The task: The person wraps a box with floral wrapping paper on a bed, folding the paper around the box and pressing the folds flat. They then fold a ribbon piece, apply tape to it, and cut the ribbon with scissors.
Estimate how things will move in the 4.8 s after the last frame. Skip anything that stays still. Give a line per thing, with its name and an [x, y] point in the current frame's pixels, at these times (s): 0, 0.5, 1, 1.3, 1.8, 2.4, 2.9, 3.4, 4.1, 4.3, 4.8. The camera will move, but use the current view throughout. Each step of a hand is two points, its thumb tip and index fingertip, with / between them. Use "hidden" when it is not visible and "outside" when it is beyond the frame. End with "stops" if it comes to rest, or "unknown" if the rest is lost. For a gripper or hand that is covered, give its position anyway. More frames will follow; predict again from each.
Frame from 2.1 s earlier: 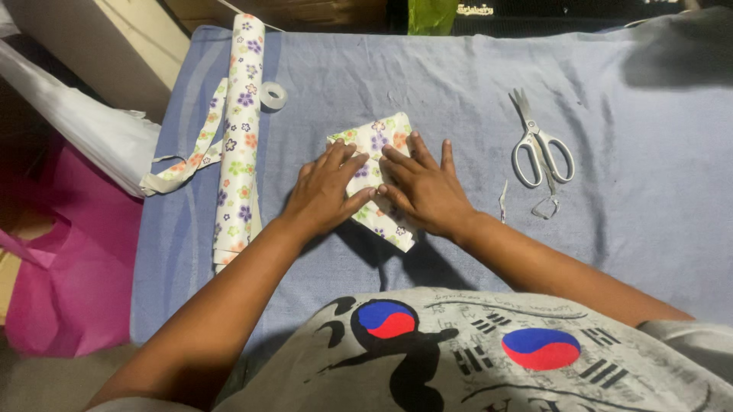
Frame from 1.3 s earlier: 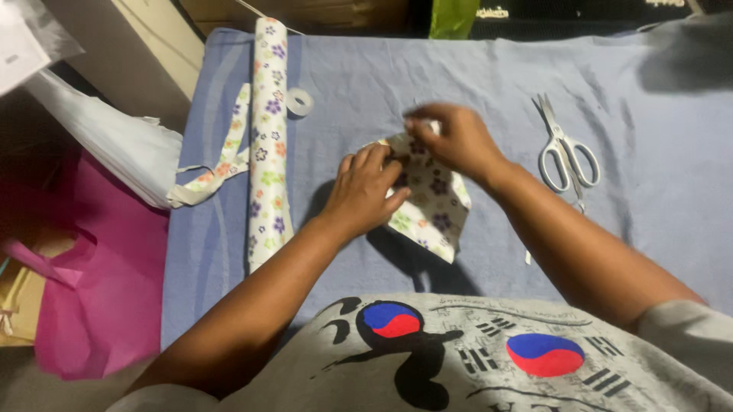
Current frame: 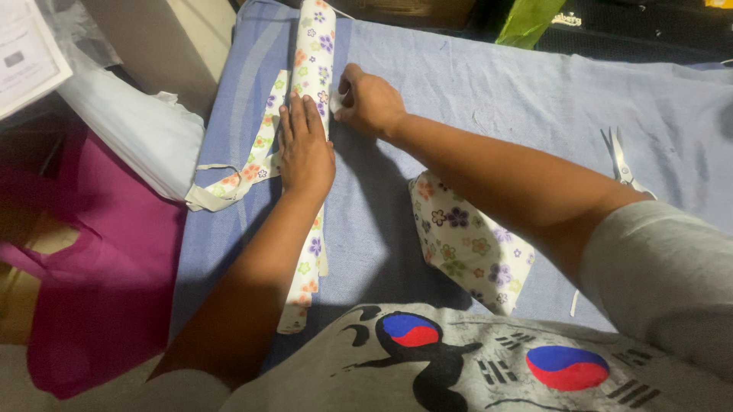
roll of clear tape: [340, 103] [344, 87] [488, 104] [513, 148] [501, 158] [494, 151] [490, 147] [491, 156] [479, 162] [476, 158] [471, 123]
roll of floral wrapping paper: [306, 160] [307, 154] [307, 132] stops
left hand: [329, 144]/[305, 98] [319, 133]/[310, 92] [421, 104]/[415, 103] [486, 111]/[489, 132] [483, 118]/[485, 129] [482, 106]/[484, 117] [483, 108]/[481, 120] [485, 116]/[482, 125] [470, 146]/[470, 151] [475, 146]/[464, 139] [474, 109]/[478, 80]
right hand: [333, 114]/[341, 85] [340, 86]/[351, 69] [489, 113]/[507, 98] [507, 157]/[525, 144] [497, 169]/[506, 148] [494, 94]/[495, 93] [492, 85]/[489, 90] [491, 94]/[493, 92] [483, 115]/[477, 120] [486, 106]/[478, 110] [488, 73]/[488, 74]

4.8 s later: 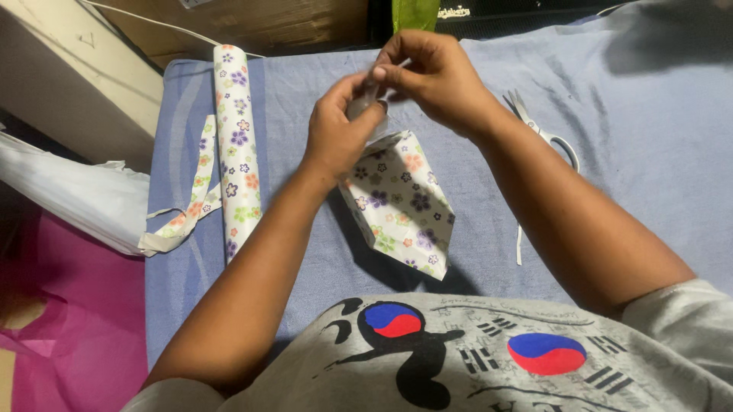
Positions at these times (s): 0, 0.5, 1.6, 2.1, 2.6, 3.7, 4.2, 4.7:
roll of clear tape: [369, 117] [375, 119] [382, 126] [378, 117] [387, 124] [400, 133] [385, 132] [388, 128]
white-handled scissors: [538, 132] [538, 132] [538, 132] [538, 132] [538, 132] [536, 139] [580, 116] [518, 94]
left hand: [381, 106]/[379, 80] [377, 95]/[382, 91] [384, 97]/[352, 80] [395, 101]/[360, 83] [395, 101]/[389, 68] [403, 112]/[393, 77] [388, 109]/[374, 71] [394, 105]/[384, 65]
right hand: [379, 72]/[380, 74] [373, 62]/[378, 62] [379, 66]/[389, 61] [383, 59]/[394, 50] [387, 58]/[396, 52] [531, 159]/[550, 146] [581, 121]/[574, 123] [544, 109]/[529, 104]

